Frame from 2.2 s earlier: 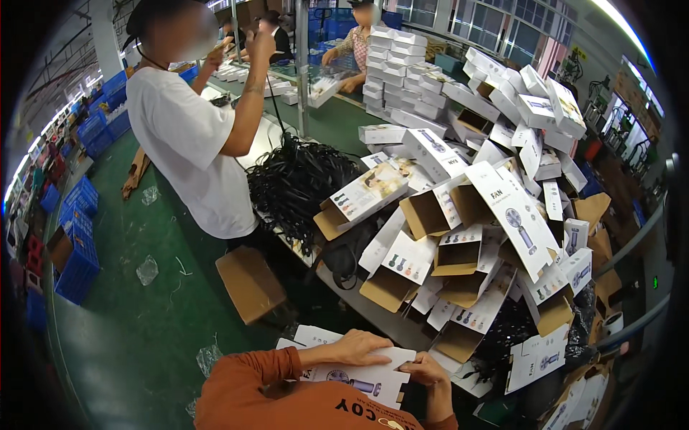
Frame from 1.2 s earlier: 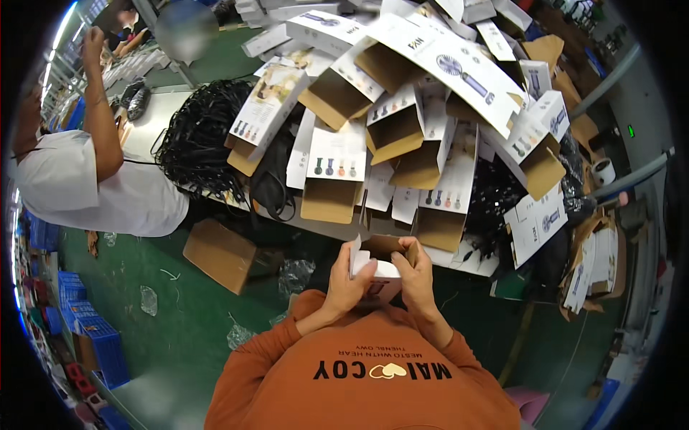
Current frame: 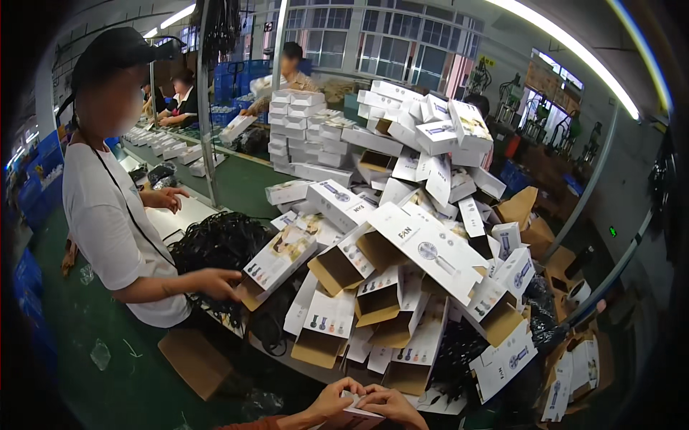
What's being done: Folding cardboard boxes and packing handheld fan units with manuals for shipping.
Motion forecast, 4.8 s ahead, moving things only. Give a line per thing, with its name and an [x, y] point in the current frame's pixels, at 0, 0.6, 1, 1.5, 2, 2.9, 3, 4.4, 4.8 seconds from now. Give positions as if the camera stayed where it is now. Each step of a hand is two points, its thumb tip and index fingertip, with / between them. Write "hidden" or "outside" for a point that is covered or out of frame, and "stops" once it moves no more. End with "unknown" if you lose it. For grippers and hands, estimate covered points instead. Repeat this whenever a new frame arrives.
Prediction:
white cardboard fan box: [353, 414] [254, 255] [277, 260] stops
white cardboard fan box: [504, 360] [504, 360] [502, 359] [492, 354] [497, 352] [354, 397] [344, 401] [342, 412] [340, 417]
left hand: [352, 402]/[355, 393] [271, 272]/[242, 228] [386, 362]/[393, 352] [395, 401]/[400, 394] [391, 403]/[394, 394] [355, 376]/[356, 360] [348, 380]/[350, 367] [337, 394]/[339, 378] [329, 401]/[334, 404]
right hand: [359, 408]/[355, 406] [408, 401]/[404, 388] [528, 361]/[535, 361] [521, 345]/[525, 353] [517, 329]/[523, 330] [417, 405]/[407, 398] [409, 403]/[397, 400] [366, 401]/[365, 384] [373, 397]/[360, 386]

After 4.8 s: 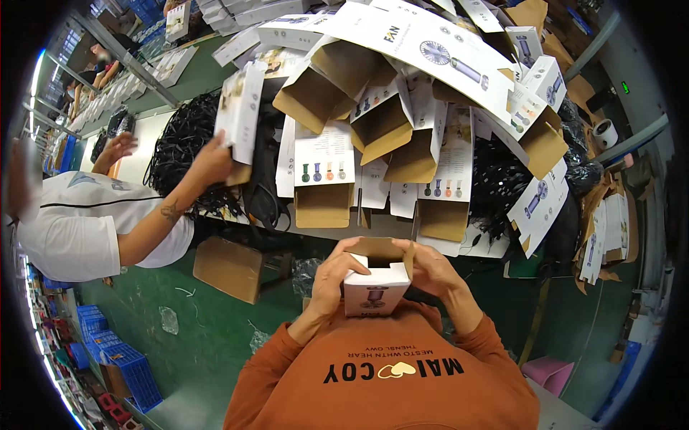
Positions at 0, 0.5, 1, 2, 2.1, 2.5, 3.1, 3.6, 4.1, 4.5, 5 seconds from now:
white cardboard fan box: [376, 282] [382, 287] [367, 266] [253, 138] stops
white cardboard fan box: hidden hidden [226, 66] [226, 66] [226, 66] [226, 66] [229, 74] [223, 18] outside outside outside
left hand: [356, 270]/[363, 272] [371, 273]/[374, 259] [355, 299]/[333, 248] [186, 58]/[185, 71] [187, 63]/[182, 78] [203, 63]/[207, 77] [226, 65]/[235, 68] [219, 12]/[212, 3] outside outside outside/[547, 2]
right hand: [405, 253]/[387, 240] [392, 279]/[386, 274] [418, 267]/[402, 251] [418, 251]/[406, 248] [414, 245]/[405, 244] [408, 240]/[401, 243] [408, 253]/[402, 255] [420, 254]/[410, 246] [432, 268]/[420, 257] [491, 258]/[484, 231] [563, 68]/[561, 69]

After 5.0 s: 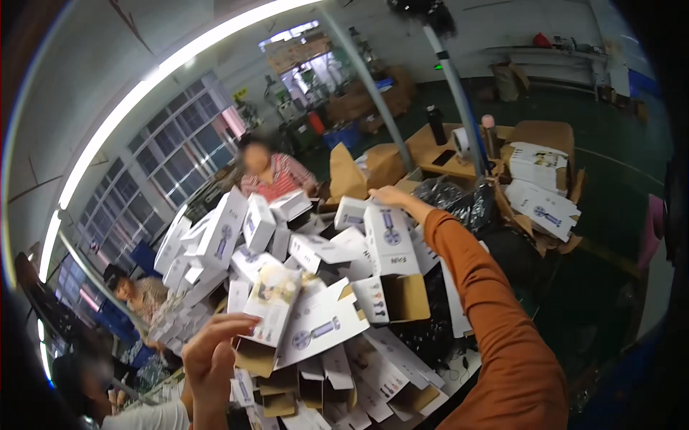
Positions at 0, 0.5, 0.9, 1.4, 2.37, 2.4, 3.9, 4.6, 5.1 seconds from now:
white cardboard fan box: [456, 301] [456, 301] [456, 301] [456, 301] [477, 283] [472, 283] outside outside outside
left hand: [228, 337]/[247, 325] outside unknown
right hand: [370, 191]/[373, 190] [431, 188]/[435, 193] [462, 240]/[459, 246] [486, 252]/[481, 256] [496, 275]/[496, 272] [500, 275]/[500, 273] outside outside outside

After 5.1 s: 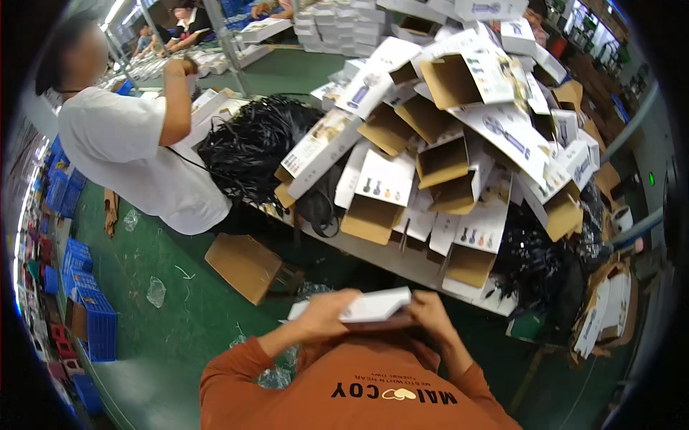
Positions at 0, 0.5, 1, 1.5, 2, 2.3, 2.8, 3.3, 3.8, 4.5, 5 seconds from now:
white cardboard fan box: [361, 309] [387, 298] [401, 303] [410, 313] [348, 244] [321, 80] [298, 114] [284, 137] stops
white cardboard fan box: [592, 319] [592, 319] [592, 319] [592, 319] [592, 319] [592, 319] [592, 319] [600, 318] [608, 317] [423, 317] [382, 292]
left hand: [362, 327]/[362, 297] [380, 292]/[371, 269] [386, 294]/[392, 293] [399, 302]/[405, 288] [354, 263]/[318, 201] [328, 94]/[306, 57] [268, 126]/[273, 110] [348, 138]/[348, 117] [363, 168]/[369, 153] [455, 278]/[457, 273] [423, 279]/[441, 282]
right hand: [403, 306]/[401, 305] [402, 282]/[405, 271] [431, 289]/[417, 272] [419, 308]/[418, 302] [455, 294]/[443, 279] [451, 294]/[446, 278] [602, 294]/[605, 291] [577, 350]/[583, 352] [621, 336]/[626, 330] [494, 282]/[487, 270] [438, 277]/[438, 272]

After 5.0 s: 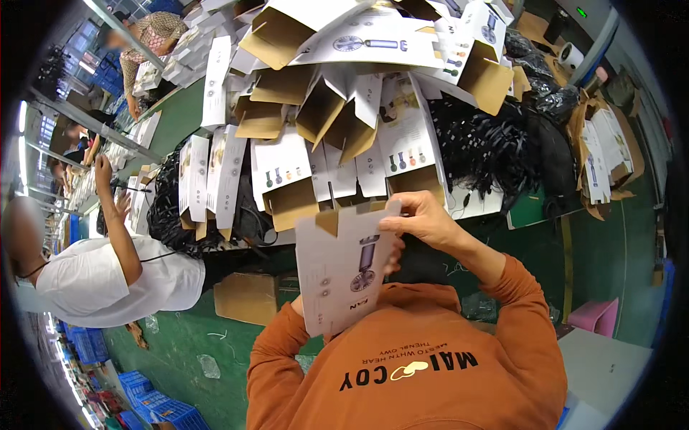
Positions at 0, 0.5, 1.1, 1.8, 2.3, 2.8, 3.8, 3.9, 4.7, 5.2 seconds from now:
white cardboard fan box: [342, 267] [339, 286] [352, 320] [380, 259] [383, 264] [393, 246] [166, 149] [168, 142] hidden hidden
white cardboard fan box: [594, 163] hidden hidden hidden hidden hidden hidden hidden [612, 163] [665, 184]
left hand: [363, 239]/[389, 228] [338, 259]/[345, 240] [369, 322]/[370, 284] [383, 245]/[367, 224] [375, 251]/[379, 252] [378, 236]/[380, 218] [191, 177]/[149, 162] [190, 168]/[154, 151] [187, 121]/[169, 117] [457, 204]/[472, 187]
right hand: [381, 226]/[382, 219] [389, 259]/[392, 262] [391, 288]/[388, 282] [397, 236]/[397, 218] [392, 251]/[383, 224] [392, 229]/[380, 227] [431, 232]/[419, 220] [435, 228]/[423, 216] [591, 194]/[590, 201] [613, 220]/[616, 227]

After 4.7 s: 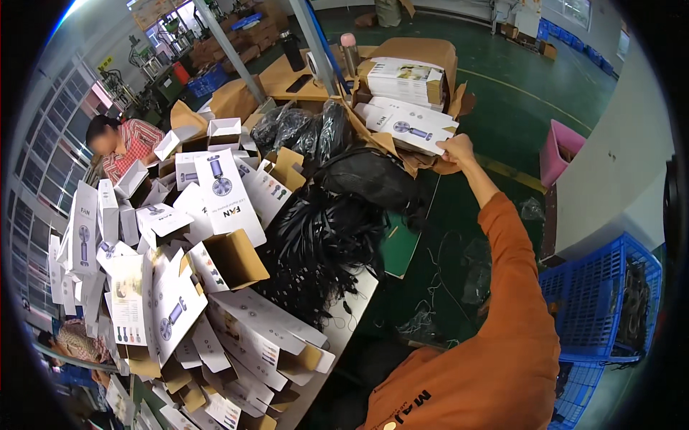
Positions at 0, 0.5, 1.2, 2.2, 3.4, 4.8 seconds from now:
white cardboard fan box: [409, 125] [430, 148] [354, 403] [322, 396] [341, 416] hidden
left hand: outside [310, 366]/[299, 358] [331, 389]/[327, 381] [340, 408]/[302, 399] [321, 409]/[308, 406] [298, 341]/[292, 334]
right hand: [439, 143]/[444, 147] [457, 187]/[467, 184] [371, 374]/[367, 371] [325, 381]/[304, 360] [336, 404]/[324, 406] [450, 157]/[453, 146]

